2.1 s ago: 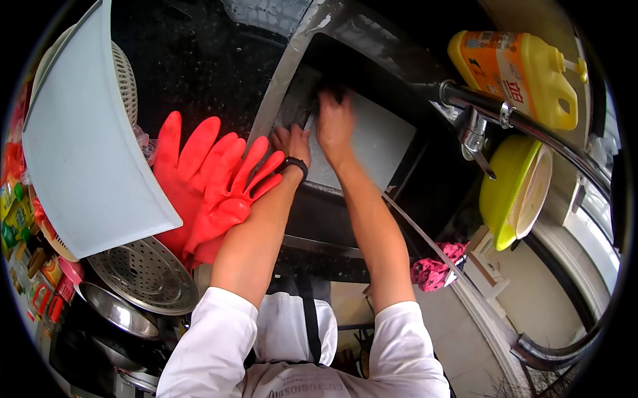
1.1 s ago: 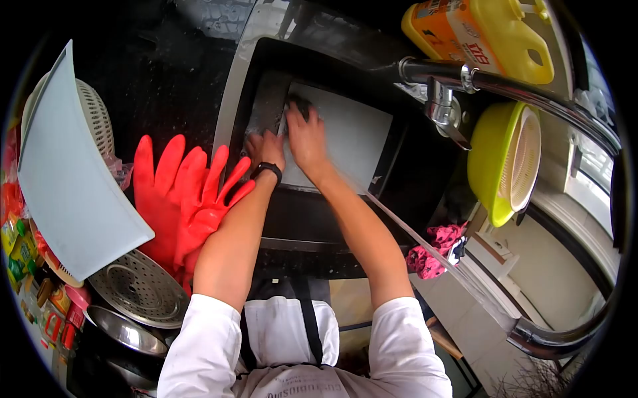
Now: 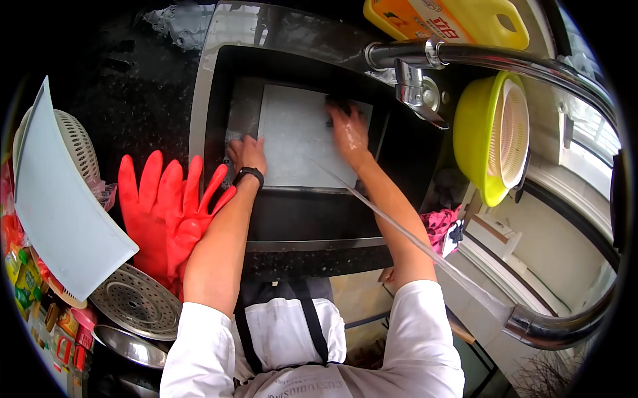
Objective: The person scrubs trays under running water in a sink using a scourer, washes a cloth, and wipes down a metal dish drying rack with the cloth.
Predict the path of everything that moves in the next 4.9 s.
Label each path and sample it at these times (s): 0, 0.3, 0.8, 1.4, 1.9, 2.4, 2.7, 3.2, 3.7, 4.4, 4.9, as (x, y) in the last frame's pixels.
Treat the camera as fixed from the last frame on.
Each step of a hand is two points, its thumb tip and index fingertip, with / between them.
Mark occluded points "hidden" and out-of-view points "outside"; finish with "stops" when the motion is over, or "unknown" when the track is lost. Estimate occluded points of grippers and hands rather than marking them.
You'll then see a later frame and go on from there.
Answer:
steel wool scourer: (339, 106) (367, 117) (366, 129) (364, 122) (356, 117) (365, 119) (363, 118) (281, 161) (309, 175) (325, 171) (322, 165)
right hand: (340, 123)/(329, 104) (361, 127)/(365, 106) (358, 144)/(364, 126) (355, 128)/(368, 115) (354, 133)/(358, 114) (356, 129)/(366, 113) (352, 125)/(360, 111) (292, 174)/(277, 157) (310, 178)/(311, 160) (337, 186)/(323, 166) (331, 173)/(321, 158)

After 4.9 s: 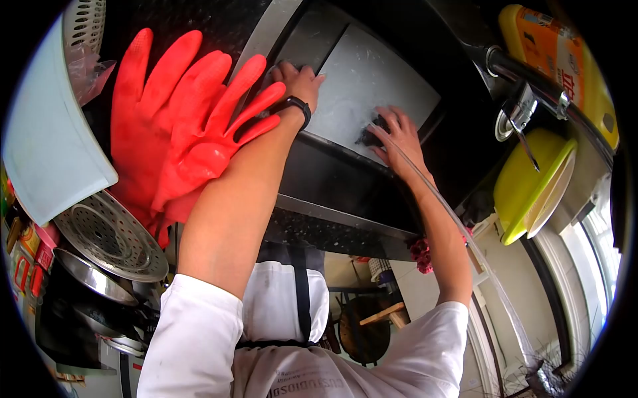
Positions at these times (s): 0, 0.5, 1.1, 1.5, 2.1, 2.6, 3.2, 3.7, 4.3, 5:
steel wool scourer: (375, 131) (339, 132) (338, 131) (328, 127) (311, 121) (343, 95) (377, 68) (397, 98) (417, 121) (421, 111)
right hand: (380, 144)/(378, 124) (336, 136)/(338, 132) (336, 136)/(339, 132) (309, 114)/(310, 110) (314, 118)/(312, 112) (317, 114)/(320, 111) (375, 60)/(378, 61) (400, 89)/(404, 92) (429, 112)/(432, 116) (436, 98)/(442, 105)

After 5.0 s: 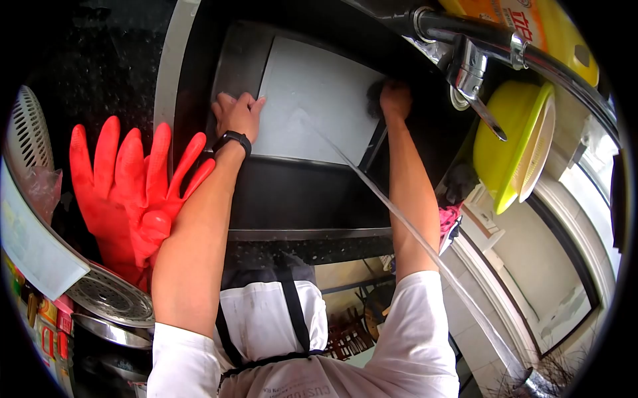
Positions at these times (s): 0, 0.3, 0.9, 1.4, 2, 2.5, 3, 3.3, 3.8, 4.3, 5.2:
right hand: (387, 80)/(396, 85) (383, 82)/(394, 84) (395, 82)/(393, 84) (389, 90)/(387, 92) (389, 91)/(389, 91) (386, 83)/(387, 89) (390, 79)/(393, 80) (392, 84)/(390, 82) (364, 107)/(376, 99) (373, 98)/(386, 89) (374, 99)/(389, 88)

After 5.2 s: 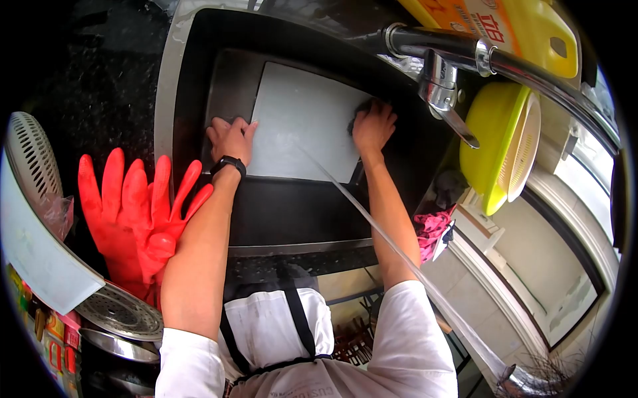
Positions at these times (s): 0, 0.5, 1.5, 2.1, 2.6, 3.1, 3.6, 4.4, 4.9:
steel wool scourer: (361, 115) (359, 119) (356, 126) (355, 126) (358, 118) (356, 127) (354, 130) (362, 109) (368, 116)
right hand: (360, 114)/(374, 102) (362, 115)/(374, 100) (357, 125)/(370, 113) (357, 121)/(369, 108) (362, 110)/(374, 98) (359, 122)/(370, 114) (357, 126)/(367, 118) (366, 105)/(374, 99) (378, 107)/(379, 106)

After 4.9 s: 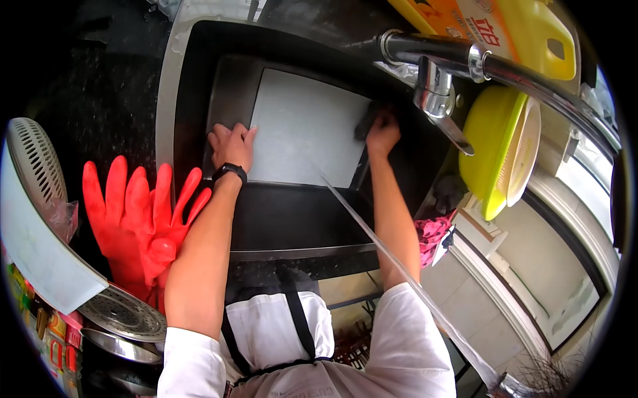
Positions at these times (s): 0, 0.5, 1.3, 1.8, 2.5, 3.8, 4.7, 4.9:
steel wool scourer: (368, 121) (370, 114) (367, 120) (330, 181) (346, 163) (257, 163) (333, 140) (306, 163)
right hand: (378, 113)/(379, 111) (383, 101)/(386, 101) (373, 115)/(375, 114) (333, 182)/(332, 180) (346, 165)/(347, 161) (250, 159)/(253, 153) (332, 127)/(339, 123) (303, 153)/(308, 146)

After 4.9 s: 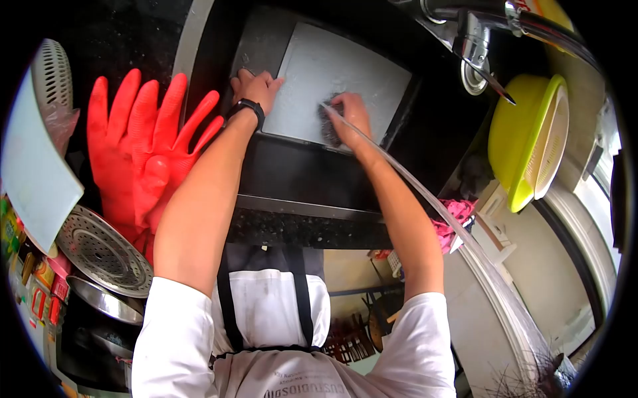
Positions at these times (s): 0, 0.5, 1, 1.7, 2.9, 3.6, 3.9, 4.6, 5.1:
light grey plastic tray: (337, 88) (337, 89) (334, 89) (334, 106) (383, 202) (357, 164) (355, 171) (339, 161) (341, 162)
steel wool scourer: (331, 120) (280, 130) (346, 134) (349, 123) (432, 241) (387, 194) (370, 127) (355, 124) (290, 118)
left hand: (282, 82)/(269, 87) (281, 80)/(268, 85) (282, 82)/(269, 87) (299, 108)/(286, 62) (365, 205)/(391, 210) (322, 180)/(295, 143) (322, 191)/(296, 159) (302, 175)/(275, 144) (300, 175)/(276, 143)
right hand: (329, 110)/(335, 103) (274, 123)/(276, 114) (341, 135)/(345, 131) (348, 113)/(367, 107) (439, 241)/(446, 229) (391, 197)/(397, 174) (368, 135)/(374, 119) (352, 141)/(353, 118) (295, 133)/(291, 111)

